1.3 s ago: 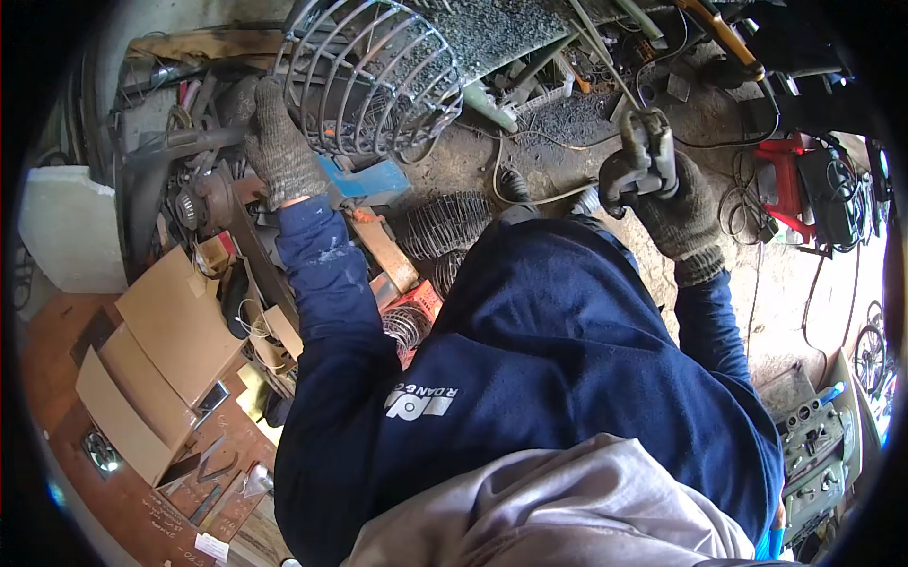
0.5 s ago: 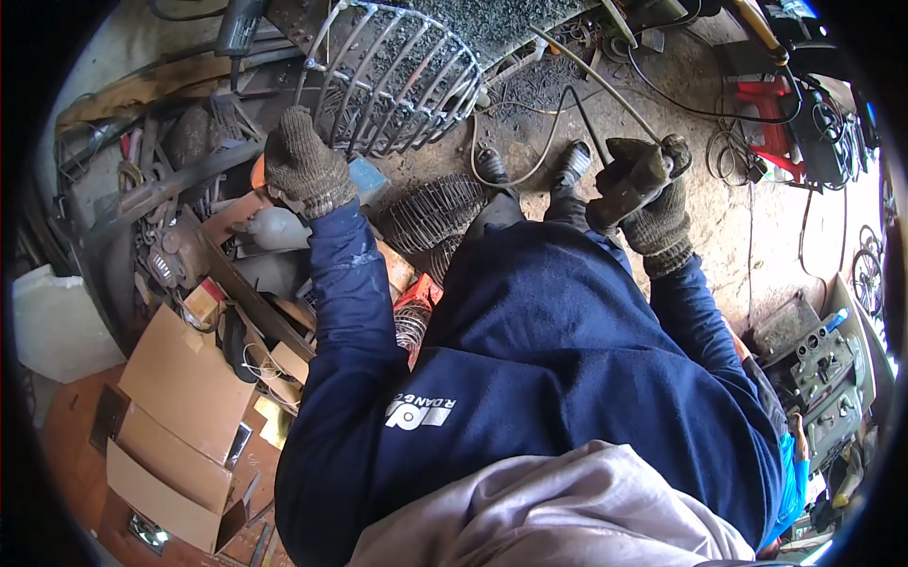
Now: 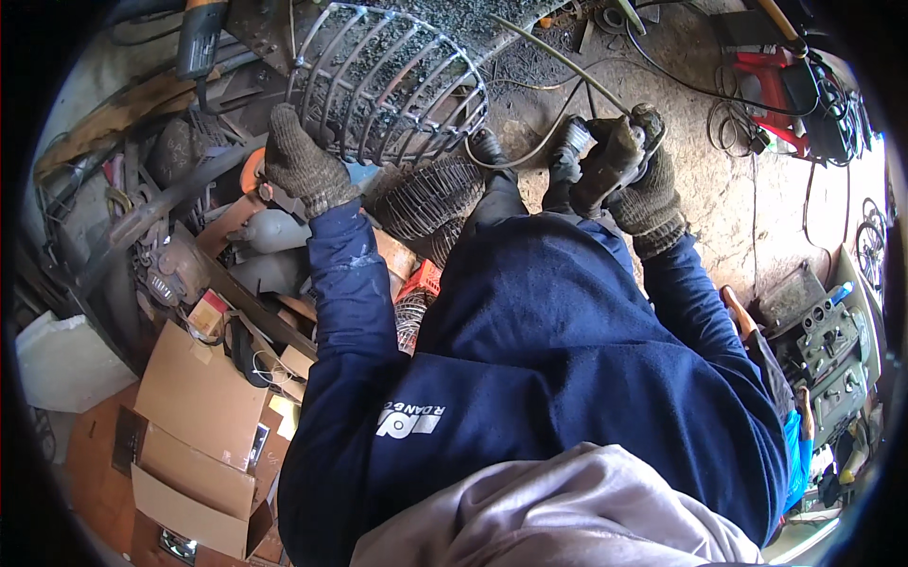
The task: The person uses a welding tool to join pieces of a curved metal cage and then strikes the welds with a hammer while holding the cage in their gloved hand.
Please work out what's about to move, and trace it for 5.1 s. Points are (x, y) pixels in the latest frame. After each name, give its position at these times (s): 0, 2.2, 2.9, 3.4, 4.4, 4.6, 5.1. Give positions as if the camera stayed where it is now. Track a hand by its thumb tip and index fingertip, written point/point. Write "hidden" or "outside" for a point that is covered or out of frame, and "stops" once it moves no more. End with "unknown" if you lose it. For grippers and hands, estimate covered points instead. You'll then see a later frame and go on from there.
welding electrode holder with rod: (624, 156) (602, 113) (604, 115) (587, 106) (624, 139) (618, 135) (619, 142)
left hand: (280, 110)/(289, 106) (287, 126)/(273, 119) (293, 127)/(270, 114) (292, 113)/(287, 110) (302, 118)/(271, 104) (299, 129)/(278, 108) (295, 133)/(274, 109)
right hand: (589, 175)/(600, 129) (602, 166)/(617, 126) (597, 164)/(621, 132) (592, 154)/(612, 123) (598, 191)/(615, 134) stops

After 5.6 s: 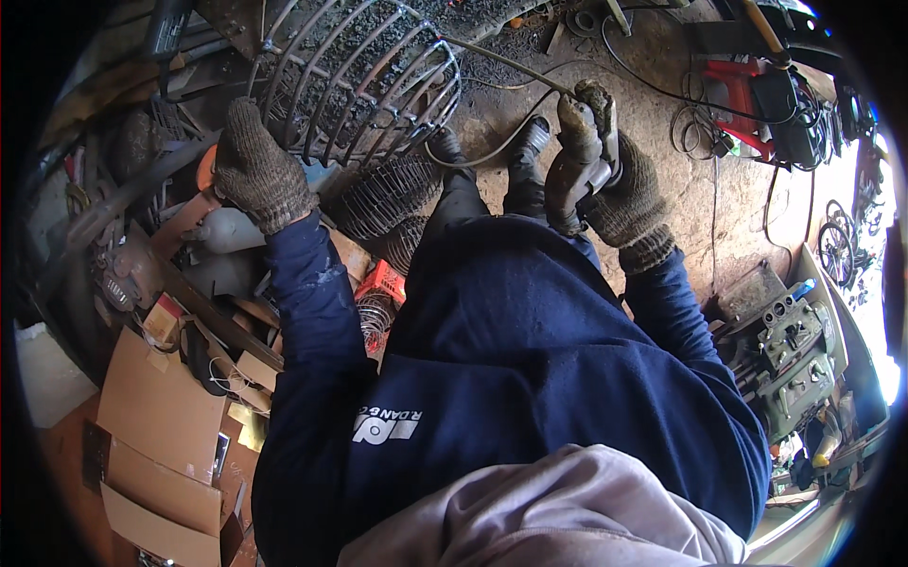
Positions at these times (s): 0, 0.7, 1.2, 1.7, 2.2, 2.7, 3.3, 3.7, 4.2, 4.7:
welding electrode holder with rod: (585, 147) (582, 143) (593, 142) (577, 144) (574, 138) (567, 140) (559, 142) (558, 140) stops
right hand: (567, 188)/(580, 120) (558, 182)/(567, 133) (569, 173)/(580, 120) (563, 185)/(574, 125) (559, 177)/(573, 133) (558, 179)/(561, 122) (549, 179)/(559, 124) (552, 177)/(556, 130) (543, 177)/(554, 133) (535, 180)/(549, 138)

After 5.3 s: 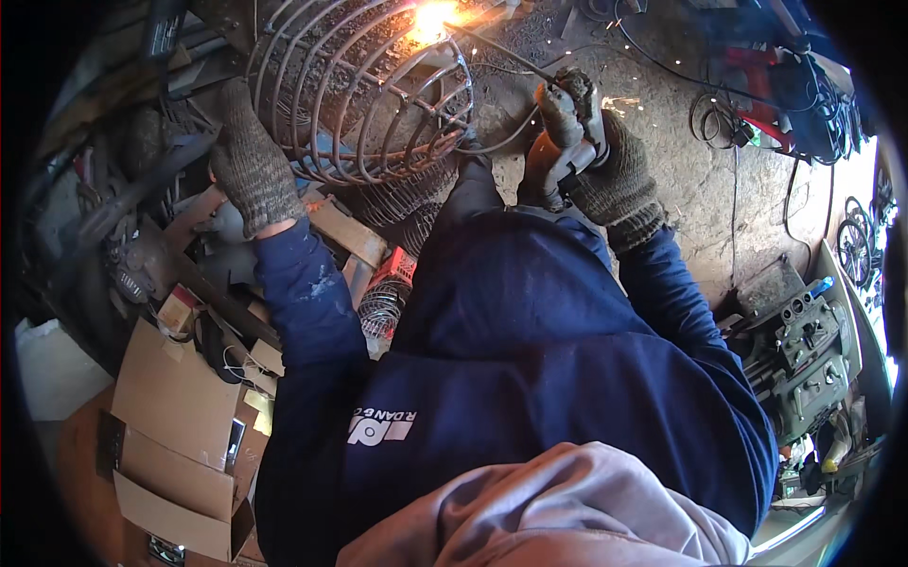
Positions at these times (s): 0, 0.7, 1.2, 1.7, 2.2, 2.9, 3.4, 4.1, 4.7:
curved metal cage: (360, 91) (360, 91) (358, 90) (361, 83) (360, 77) (360, 73) (360, 70) (327, 76) (238, 156)
welding electrode holder with rod: (567, 130) (559, 125) (556, 121) (570, 115) (559, 114) (559, 117) (618, 112) (648, 114) outside
left hand: (250, 121)/(236, 80) (246, 125)/(230, 83) (250, 125)/(228, 92) (256, 123)/(236, 90) (266, 118)/(242, 96) (270, 114)/(234, 94) (268, 107)/(245, 83) (198, 141)/(207, 115) (168, 236)/(179, 198)
right hand: (560, 162)/(568, 116) (547, 161)/(563, 113) (539, 159)/(540, 112) (553, 156)/(567, 103) (546, 158)/(559, 106) (555, 151)/(556, 109) (575, 146)/(597, 100) (608, 141)/(623, 107) (497, 80)/outside

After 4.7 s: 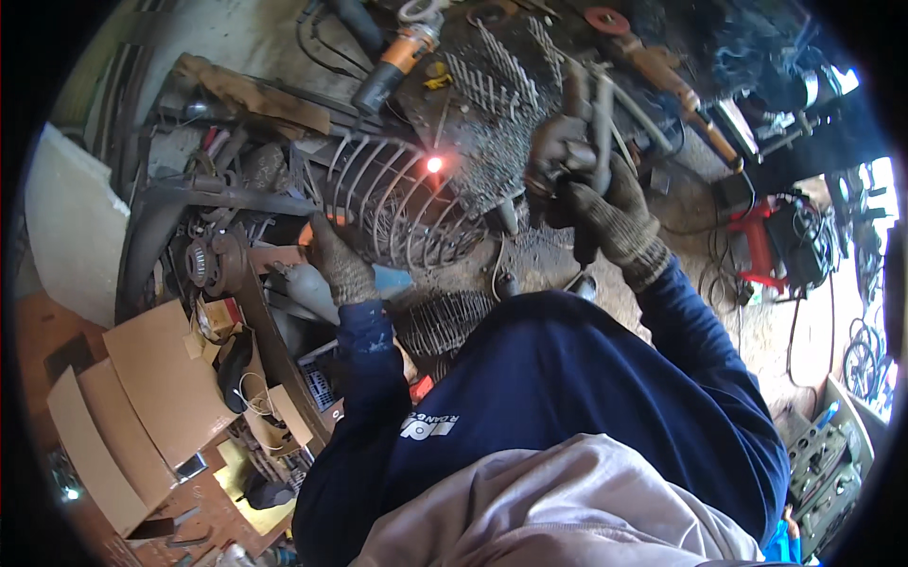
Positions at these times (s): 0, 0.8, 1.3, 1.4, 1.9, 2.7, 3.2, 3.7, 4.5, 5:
curved metal cage: (390, 201) (323, 331) (309, 275) (314, 265) (352, 224) (440, 177) (434, 165) (437, 146) (424, 166) (455, 162)
metal chipping hammer: (619, 145) (619, 145) (619, 145) (619, 145) (619, 145) (614, 119) (615, 111) (633, 121) (582, 163) (593, 162)
left hand: (314, 214)/(330, 201) (291, 366)/(280, 365) (256, 320)/(266, 294) (258, 308)/(271, 282) (269, 256)/(292, 234) (331, 190)/(359, 175) (340, 173)/(348, 178) (434, 173)/(401, 166) (402, 189)/(397, 174) (436, 190)/(402, 173)
right hand: (576, 186)/(579, 148) outside unknown

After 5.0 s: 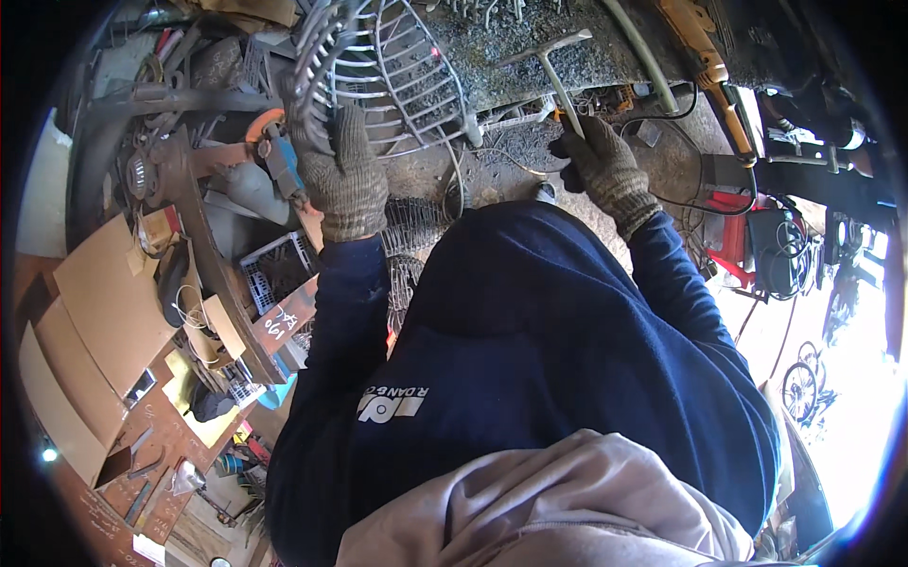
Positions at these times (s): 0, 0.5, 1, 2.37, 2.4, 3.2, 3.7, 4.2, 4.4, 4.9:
curved metal cage: (380, 74) (399, 75) (403, 73) (410, 62) (411, 62) (410, 62) (407, 58) (408, 74) stops
metal chipping hammer: (562, 94) (516, 106) (517, 102) (509, 83) (507, 86) (502, 94) (508, 80) (495, 103) stops
left hand: (351, 107)/(315, 88) (376, 103)/(331, 72) (389, 107)/(344, 69) (389, 85)/(342, 45) (390, 86)/(343, 45) (395, 85)/(354, 40) (392, 84)/(352, 33) (388, 72)/(346, 32) (382, 70)/(337, 34) (389, 65)/(331, 31)
right hand: (567, 130)/(562, 138) (543, 147)/(545, 110) (540, 148)/(538, 105) (529, 132)/(530, 89) (527, 133)/(527, 92) (525, 139)/(527, 98) (526, 129)/(528, 93) (527, 145)/(528, 109) (524, 138)/(524, 95) (526, 145)/(525, 103)

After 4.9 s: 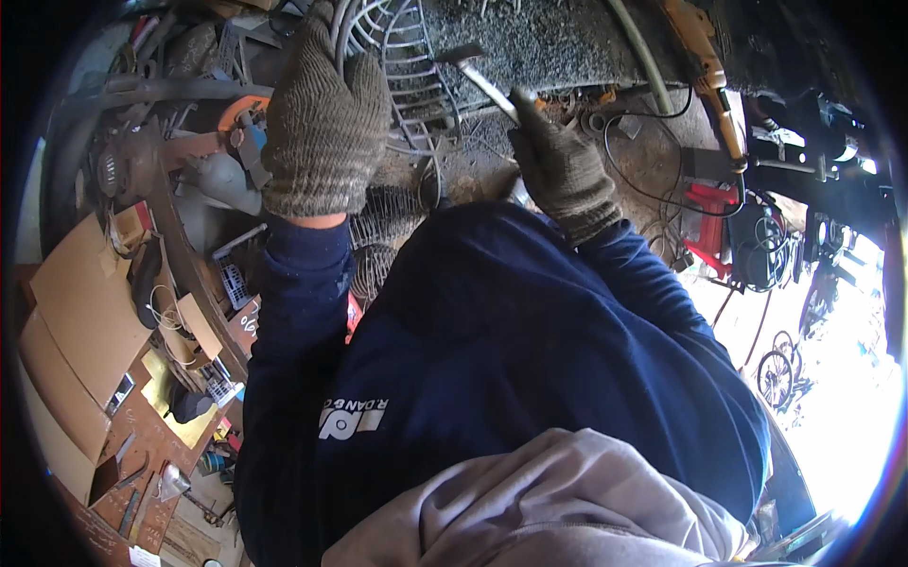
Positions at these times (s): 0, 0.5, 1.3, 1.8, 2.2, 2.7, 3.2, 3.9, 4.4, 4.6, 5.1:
metal chipping hammer: (491, 92) (487, 94) (492, 93) (499, 70) (479, 84) (488, 73) (485, 67) (483, 79) (485, 74) stops
left hand: (380, 55)/(317, 15) (373, 54)/(322, 10) (378, 56)/(325, 16) (368, 54)/(312, 19) (363, 53)/(313, 18) (365, 52)/(319, 9) (367, 50)/(315, 9) (364, 51)/(310, 12) (364, 51)/(307, 14) (361, 53)/(301, 21) (368, 52)/(312, 12)
right hand: (517, 141)/(517, 98) (512, 137)/(510, 94) (518, 138)/(515, 101) (518, 121)/(519, 76) (509, 125)/(512, 86) stops

